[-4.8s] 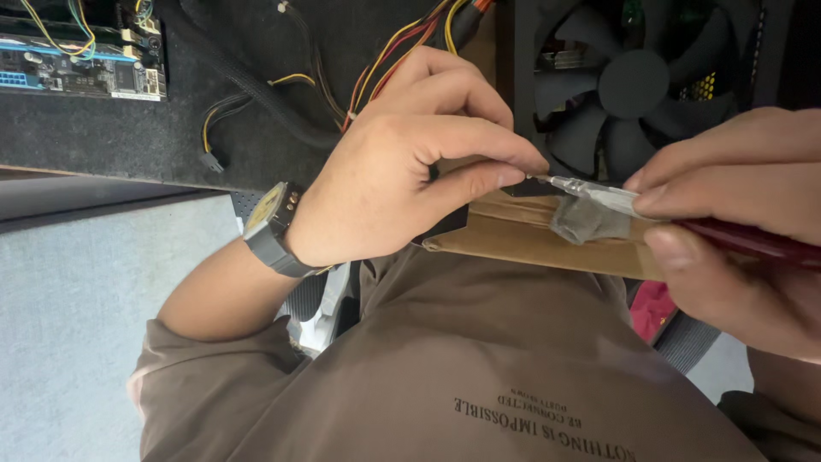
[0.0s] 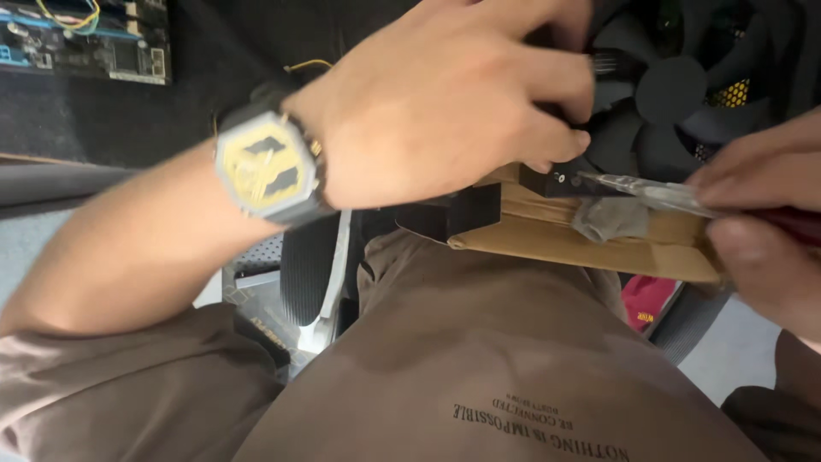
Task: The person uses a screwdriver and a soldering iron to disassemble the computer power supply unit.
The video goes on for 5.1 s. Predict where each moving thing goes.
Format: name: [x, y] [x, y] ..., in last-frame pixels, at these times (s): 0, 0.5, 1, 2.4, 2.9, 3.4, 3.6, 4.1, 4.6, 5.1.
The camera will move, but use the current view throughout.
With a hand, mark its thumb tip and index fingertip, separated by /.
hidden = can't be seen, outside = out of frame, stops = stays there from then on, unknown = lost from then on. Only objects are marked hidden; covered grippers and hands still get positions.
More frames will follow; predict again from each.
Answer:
red-handled screwdriver with clear shaft: [699, 201] [757, 240] [756, 287] [714, 286] [685, 278] [676, 288] [690, 283] [668, 333] [605, 287] [609, 292]
black power supply unit with fan: [667, 90] [658, 87] [681, 89] [707, 108] [716, 89] [716, 94] [719, 91] [724, 88] [726, 111] [720, 113]
left hand: [567, 140]/[548, 154] [560, 129]/[531, 135] [526, 133]/[551, 167] [577, 158]/[567, 145] [572, 115]/[581, 145] [564, 128]/[590, 148] [551, 110]/[584, 144] [545, 99]/[582, 134] [581, 182]/[551, 177] [582, 213]/[573, 192]
right hand: [727, 235]/[704, 193] [791, 250]/[751, 234] [782, 331]/[753, 277] [714, 318]/[700, 283] [697, 323]/[680, 286] [687, 344]/[650, 298] [716, 329]/[695, 315] [691, 409]/[690, 362] [570, 290]/[573, 278] [582, 297]/[586, 283]

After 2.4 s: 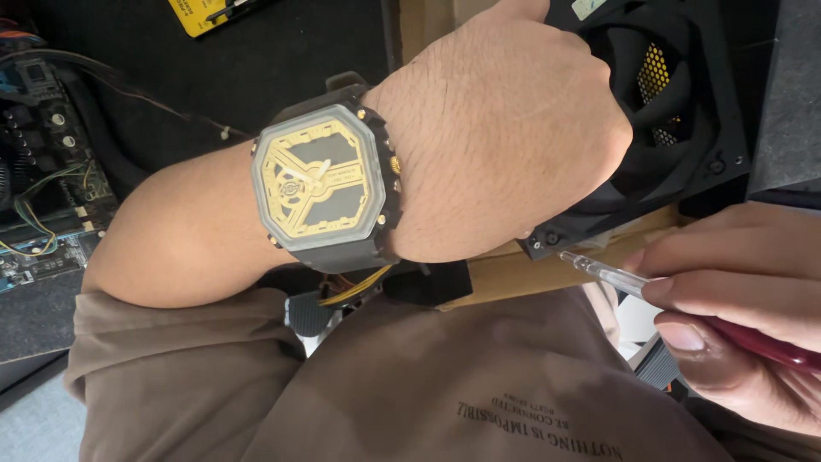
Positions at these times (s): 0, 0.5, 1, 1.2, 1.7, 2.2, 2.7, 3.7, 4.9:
red-handled screwdriver with clear shaft: [667, 300] [638, 301] [632, 311] [645, 299] [640, 337] [573, 300] [578, 305] hidden hidden
black power supply unit with fan: [622, 109] [622, 103] [624, 104] [625, 106] [628, 104] [641, 107] [637, 106] [617, 109] [609, 121]
left hand: [513, 180]/[498, 173] [494, 146]/[508, 185] [489, 161]/[519, 177] [471, 148]/[511, 180] [462, 139]/[506, 172] [524, 197]/[492, 207] [535, 226]/[518, 212] [485, 148]/[478, 205] [519, 190]/[532, 196]
right hand: [673, 337]/[654, 297] [658, 348]/[635, 310] [653, 367]/[610, 326] [677, 345]/[657, 330] [675, 413]/[666, 364] [541, 310]/[541, 296] [554, 314]/[554, 301] [702, 402]/[653, 390] [501, 262]/[514, 283]

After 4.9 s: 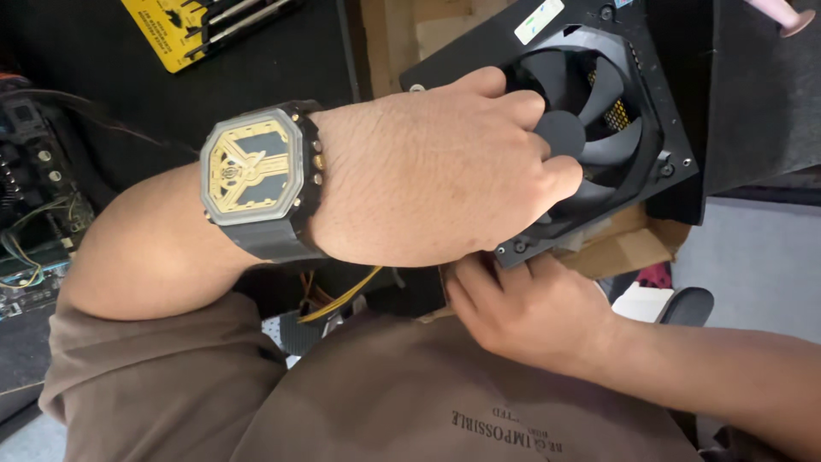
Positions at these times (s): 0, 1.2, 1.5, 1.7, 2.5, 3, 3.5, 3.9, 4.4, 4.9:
red-handled screwdriver with clear shaft: hidden [585, 305] [586, 295] [586, 289] [599, 270] [592, 263] [570, 270] [580, 265] [596, 285] [587, 277]
black power supply unit with fan: [562, 133] [566, 124] [574, 122] [577, 121] [578, 117] [581, 120] [569, 131] stops
left hand: [484, 202]/[495, 207] [497, 205]/[520, 184] [504, 217]/[521, 201] [507, 215]/[521, 208] [505, 220]/[515, 212] [509, 211]/[518, 199] [482, 222]/[505, 202] [504, 232]/[500, 201] [509, 239]/[501, 194] [510, 241]/[499, 194]
right hand: [477, 272]/[491, 292] [521, 268]/[521, 270] [517, 259]/[526, 259] [524, 256]/[535, 252] [525, 252]/[548, 246] [520, 242]/[543, 243] [511, 251]/[523, 251] [508, 257]/[527, 250] [517, 278]/[543, 259] [520, 255]/[541, 254]

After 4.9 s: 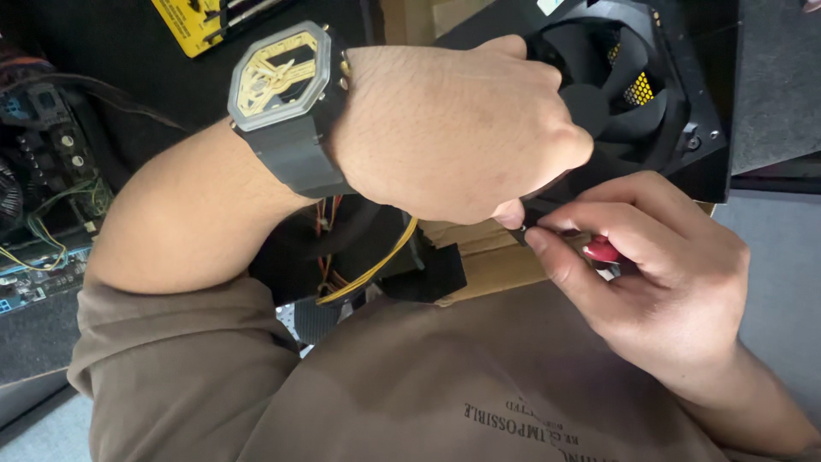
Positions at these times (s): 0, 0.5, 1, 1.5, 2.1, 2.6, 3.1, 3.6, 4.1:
red-handled screwdriver with clear shaft: [603, 252] [584, 272] [563, 266] [569, 251] [560, 252] [565, 249] [569, 249] [551, 240] [578, 232]
left hand: [524, 221]/[512, 173] [522, 220]/[503, 171] [522, 212]/[508, 176] [511, 214]/[496, 183] [512, 227]/[502, 186] [513, 223]/[501, 187] [516, 238]/[506, 186] [522, 239]/[501, 187] [527, 226]/[501, 188]
right hand: [535, 233]/[556, 231] [545, 234]/[556, 242] [541, 237]/[542, 233] [541, 238]/[542, 232] [540, 246]/[536, 239] [543, 241]/[541, 238] [535, 242]/[554, 241] [549, 243]/[556, 248] [543, 243]/[554, 227]

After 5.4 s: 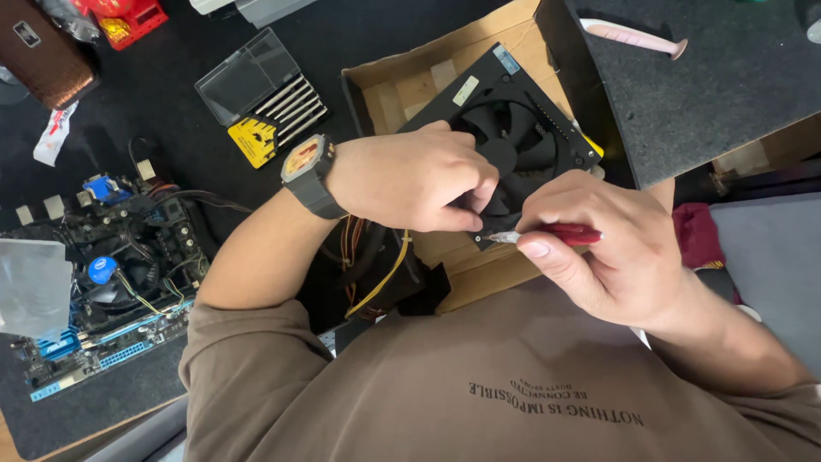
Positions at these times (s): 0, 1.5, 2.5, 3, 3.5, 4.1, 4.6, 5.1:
red-handled screwdriver with clear shaft: [549, 235] hidden [500, 236] stops
right hand: [532, 245]/[538, 232] [558, 243]/[551, 267] [541, 245]/[525, 245] [554, 238]/[528, 248] [554, 242]/[534, 253] [557, 239]/[534, 251] [573, 237]/[537, 251] [571, 233]/[537, 251]

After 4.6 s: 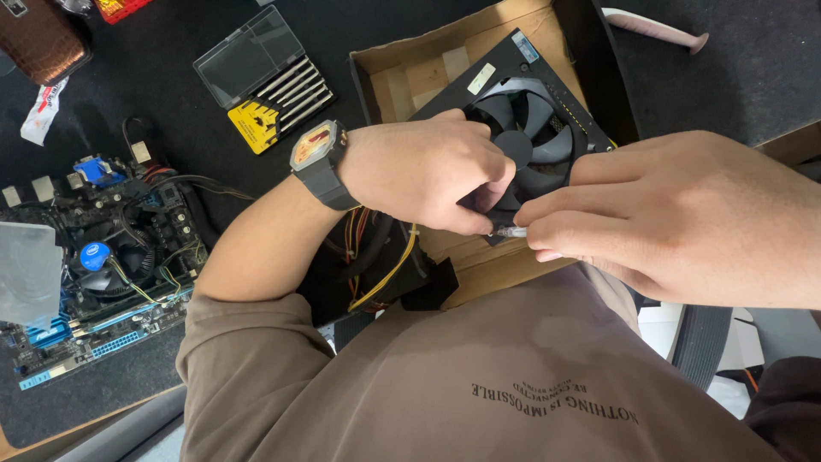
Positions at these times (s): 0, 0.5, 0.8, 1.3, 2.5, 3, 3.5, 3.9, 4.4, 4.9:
red-handled screwdriver with clear shaft: [518, 232] [519, 232] [518, 232] [516, 234] hidden hidden [496, 229] [507, 226] [504, 229] [502, 231]
right hand: [588, 236]/[551, 250] [587, 232]/[551, 250] [581, 239]/[550, 250] [573, 246]/[554, 253] [530, 238]/[548, 253] [547, 228]/[549, 252] [529, 242]/[555, 250] [557, 229]/[561, 246] [543, 242]/[550, 245] [541, 243]/[548, 249]

